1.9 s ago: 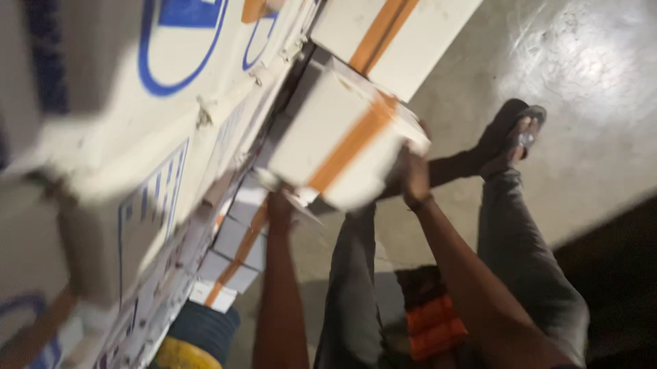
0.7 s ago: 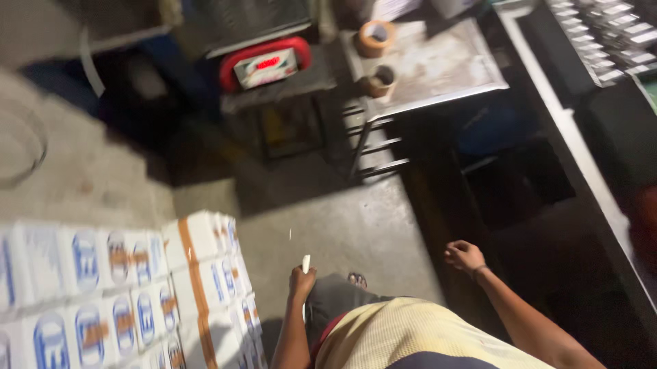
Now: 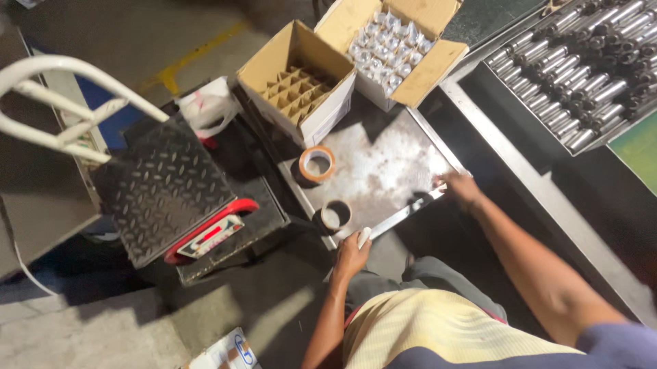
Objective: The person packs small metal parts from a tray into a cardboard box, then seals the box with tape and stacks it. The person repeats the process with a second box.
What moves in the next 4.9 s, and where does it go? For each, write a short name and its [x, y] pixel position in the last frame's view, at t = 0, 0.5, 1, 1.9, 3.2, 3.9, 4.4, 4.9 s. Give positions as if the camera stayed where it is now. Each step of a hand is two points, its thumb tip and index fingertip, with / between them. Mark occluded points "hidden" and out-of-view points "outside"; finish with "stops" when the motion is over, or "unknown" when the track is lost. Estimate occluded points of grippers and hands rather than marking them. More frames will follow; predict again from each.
white carton of wrapped metal parts: [390, 51] [374, 70] [385, 116] [399, 179] [390, 192] [397, 194] [412, 208] [408, 211]
nearly used-up brown tape roll: [335, 216] [335, 216] [335, 216] [335, 216] [335, 216] [335, 216] [335, 216] [370, 165]
crumpled white wrapping strip: [362, 239] [359, 264] [359, 256] [399, 207] [359, 206] [373, 199] [373, 234] [369, 235]
left hand: [369, 241]/[365, 236] [369, 261]/[359, 258] [368, 254]/[359, 250] [402, 219]/[387, 192] [390, 185]/[376, 159] [387, 185]/[379, 175] [410, 213]/[407, 194] [411, 212]/[401, 191]
right hand: [439, 172]/[436, 172] [415, 81]/[410, 88] [403, 154]/[403, 161] [389, 161]/[386, 175] [432, 161]/[446, 137] [376, 153]/[386, 153] [357, 182]/[357, 167] [385, 186]/[377, 182]

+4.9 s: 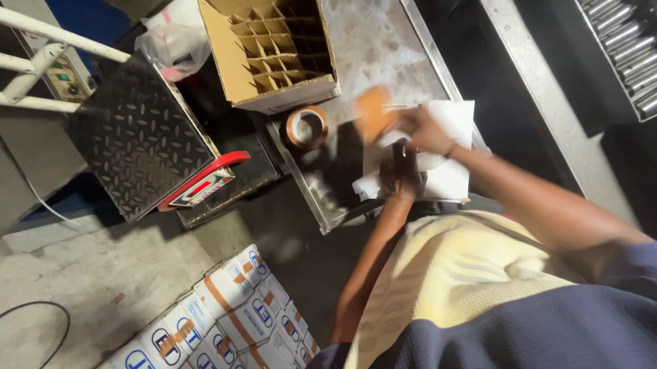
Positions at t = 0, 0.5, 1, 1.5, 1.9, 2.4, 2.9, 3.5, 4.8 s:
nearly used-up brown tape roll: [374, 113] [419, 137] [425, 141] [422, 139] [419, 141] [421, 141] [408, 142] [418, 141] [414, 143]
left hand: [421, 163]/[412, 140] [407, 165]/[408, 145] [429, 169]/[415, 160] [423, 170]/[417, 159] [433, 162]/[422, 142] [439, 160]/[413, 150] [431, 160]/[403, 159] [435, 164]/[411, 162] [420, 166]/[403, 153]
right hand: [393, 134]/[384, 128] [428, 157]/[427, 150] [436, 160]/[437, 150] [438, 147]/[441, 142] [422, 139]/[419, 126] [410, 87]/[412, 82] [408, 73]/[414, 74] [406, 83]/[417, 84] [372, 97]/[376, 87]

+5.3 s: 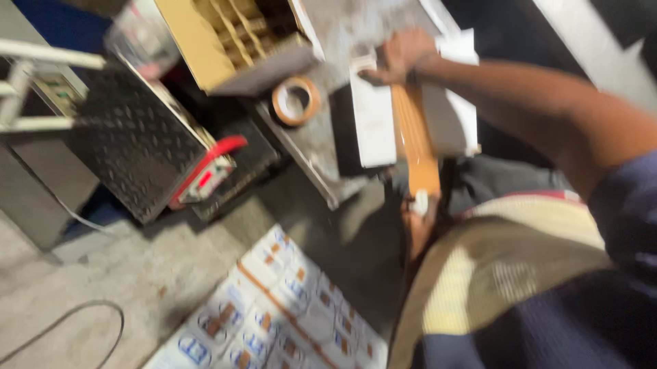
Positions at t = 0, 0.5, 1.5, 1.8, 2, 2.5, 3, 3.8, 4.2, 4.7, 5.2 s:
white carton of wrapped metal parts: [415, 103] [413, 103] [417, 94] [418, 96] [417, 95] [423, 99] [434, 83] [421, 94] stops
nearly used-up brown tape roll: [423, 184] [422, 190] [411, 88] [403, 14] outside outside hidden hidden outside stops
thick brown tape roll: [296, 101] [296, 101] [296, 101] [296, 101] [296, 101] [296, 101] [295, 96] [416, 78] [433, 83] [435, 83] [419, 89]
crumpled white wrapping strip: [419, 203] [419, 195] [371, 139] [374, 139] [381, 139] [385, 143] [390, 140] [378, 143] stops
left hand: [440, 194]/[433, 193] [439, 189]/[427, 187] [429, 118]/[420, 97] [448, 108]/[419, 79] [437, 111]/[426, 83] [440, 107]/[427, 90] [448, 112]/[431, 95] [429, 112]/[423, 108] [430, 120]/[427, 93] [436, 129]/[433, 98] [427, 119]/[421, 100]
right hand: [362, 77]/[391, 63] [360, 75]/[388, 64] [421, 76]/[416, 73] [401, 30]/[402, 18] outside outside [324, 113]/[316, 108] [443, 105]/[435, 92] [449, 106]/[441, 92] [447, 102]/[433, 85] [442, 108]/[432, 80]

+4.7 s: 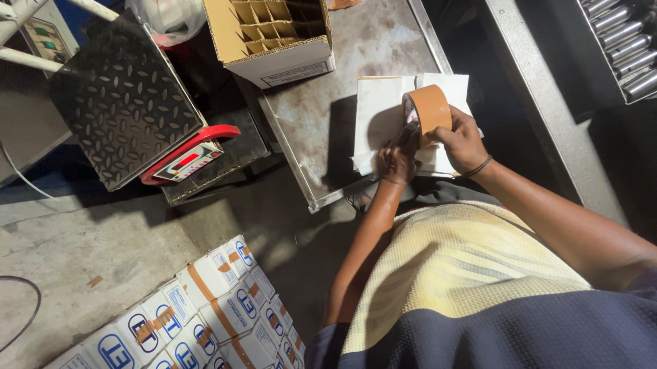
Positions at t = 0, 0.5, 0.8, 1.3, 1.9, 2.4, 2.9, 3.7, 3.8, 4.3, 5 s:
white carton of wrapped metal parts: [412, 125] [409, 126] [408, 126] [407, 127] [406, 127] [408, 128] [408, 127] [407, 129] [406, 129] [408, 128] [398, 131]
thick brown tape roll: [427, 113] [412, 114] [431, 116] [418, 122] [427, 123] [416, 122] [424, 124] [428, 134] [431, 128] [422, 123] [409, 124]
left hand: [417, 158]/[420, 130] [412, 147]/[410, 129] [416, 144]/[404, 124] [414, 154]/[410, 133] [416, 157]/[415, 139] [423, 157]/[412, 139] [418, 161]/[413, 136] [429, 157]/[416, 135] [422, 158]/[418, 138] [419, 161]/[415, 136] [419, 159]/[399, 135]
right hand: [433, 132]/[424, 115] [429, 136]/[424, 110] [448, 112]/[429, 99] [455, 113]/[448, 99] [441, 143]/[433, 128] [434, 140]/[429, 129] [450, 125]/[443, 127] [434, 127]/[421, 118] [440, 106]/[435, 96] [419, 151]/[425, 125] [408, 146]/[412, 128]

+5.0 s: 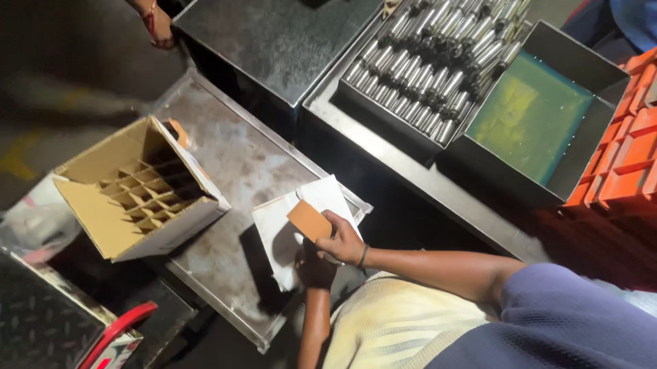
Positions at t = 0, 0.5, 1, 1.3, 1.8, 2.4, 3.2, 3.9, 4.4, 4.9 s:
thick brown tape roll: [310, 222] [311, 220] [304, 221] [302, 221] [296, 218] [293, 218] [291, 219] [290, 215] stops
crumpled white wrapping strip: [286, 279] [288, 275] [282, 274] [282, 276] [281, 275] [282, 275] [278, 275] [277, 273] stops
left hand: [335, 244]/[309, 232] [329, 239]/[320, 230] [329, 242]/[309, 230] [329, 241]/[310, 228] [323, 243]/[303, 226] [322, 238]/[303, 229] [318, 239]/[295, 225] [316, 234]/[295, 220] stops
right hand: [318, 240]/[314, 224] [324, 240]/[315, 221] [314, 237]/[308, 218] [316, 241]/[308, 212] [316, 243]/[305, 237] [309, 242]/[302, 234] [310, 240]/[299, 233] [308, 240]/[299, 231] [307, 237]/[297, 229] [310, 239]/[302, 231]

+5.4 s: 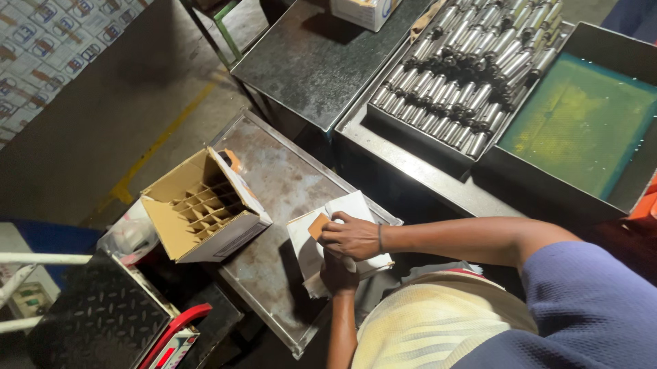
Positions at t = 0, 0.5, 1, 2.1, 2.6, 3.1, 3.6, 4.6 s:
white carton of wrapped metal parts: [337, 242] [346, 240] [346, 244] [350, 250] [355, 251] [347, 247] [350, 251] [356, 243]
thick brown tape roll: [323, 231] [337, 232] [364, 230] [339, 251] [357, 252] [355, 256] [382, 335] [384, 323]
crumpled white wrapping strip: [316, 286] [324, 284] [325, 287] [327, 298] [363, 283] [369, 290] [384, 358] [373, 317]
left hand: [351, 256]/[332, 241] [363, 249]/[349, 238] [376, 251]/[346, 240] [351, 268]/[337, 269] [380, 262]/[339, 263] [387, 284]/[375, 283] [392, 341]/[390, 345] [385, 320]/[381, 316]
right hand: [343, 259]/[335, 251] [351, 248]/[334, 230] [345, 214]/[341, 213] [315, 184]/[319, 187] [333, 213]/[330, 213] [293, 238]/[307, 227] [300, 240]/[316, 232] [367, 296]/[377, 307]

